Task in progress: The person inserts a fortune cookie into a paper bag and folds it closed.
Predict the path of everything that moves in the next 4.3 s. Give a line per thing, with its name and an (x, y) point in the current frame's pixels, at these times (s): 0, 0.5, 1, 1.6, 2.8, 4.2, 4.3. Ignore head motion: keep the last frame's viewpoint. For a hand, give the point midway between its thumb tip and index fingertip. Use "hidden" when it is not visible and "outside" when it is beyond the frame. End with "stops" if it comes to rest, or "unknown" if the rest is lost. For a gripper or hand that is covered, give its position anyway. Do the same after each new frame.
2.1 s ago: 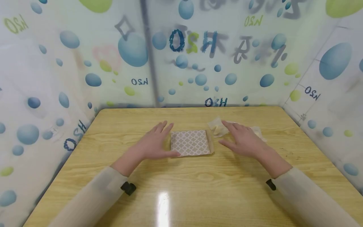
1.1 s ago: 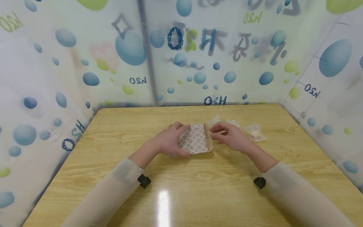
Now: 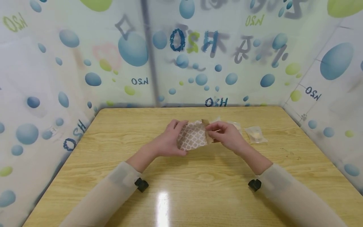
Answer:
fortune cookie in clear wrapper: (256, 135) (256, 135) (256, 135) (256, 135) (255, 135) (209, 133) (208, 133)
right hand: (204, 132) (199, 136) (200, 132) (202, 131) (252, 134) (207, 131) (208, 131)

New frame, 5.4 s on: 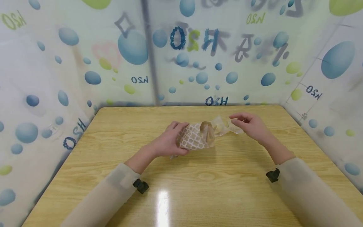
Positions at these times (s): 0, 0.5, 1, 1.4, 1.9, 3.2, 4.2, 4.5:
fortune cookie in clear wrapper: (234, 127) (235, 127) (240, 131) (244, 137) (230, 131) (210, 132) (208, 129) (207, 131)
right hand: (228, 120) (232, 124) (234, 130) (237, 135) (228, 127) (206, 126) (206, 123) (202, 125)

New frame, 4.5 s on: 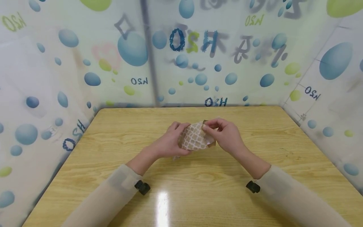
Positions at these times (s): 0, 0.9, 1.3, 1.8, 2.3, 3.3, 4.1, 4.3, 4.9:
fortune cookie in clear wrapper: (218, 128) (218, 128) (218, 128) (218, 128) (217, 128) (221, 129) (207, 133) (206, 133) (202, 133)
right hand: (202, 126) (201, 132) (198, 134) (214, 122) (213, 124) (219, 125) (205, 126) (203, 126) (201, 129)

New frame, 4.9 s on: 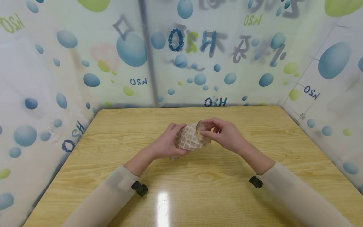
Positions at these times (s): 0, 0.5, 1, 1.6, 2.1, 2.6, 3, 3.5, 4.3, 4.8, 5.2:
patterned brown paper bag: (190, 138) (190, 138) (190, 137) (190, 137) (192, 131) (195, 137) (195, 139) (195, 139) (195, 143) (195, 142) (195, 140)
left hand: (184, 139) (184, 139) (185, 139) (185, 139) (187, 135) (188, 127) (185, 128) (186, 131) stops

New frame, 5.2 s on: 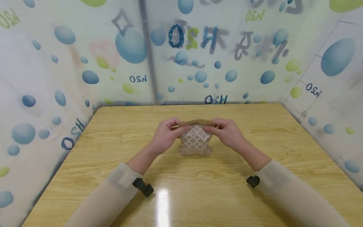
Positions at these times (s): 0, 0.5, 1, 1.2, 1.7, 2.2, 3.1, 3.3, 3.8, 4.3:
patterned brown paper bag: (196, 138) (195, 140) (195, 146) (197, 146) (195, 147) (196, 148) (194, 148) (194, 149) (193, 150) (190, 151)
right hand: (201, 128) (202, 128) (203, 129) (204, 131) (198, 127) (196, 131) (203, 131) (203, 131) (204, 131) (204, 135)

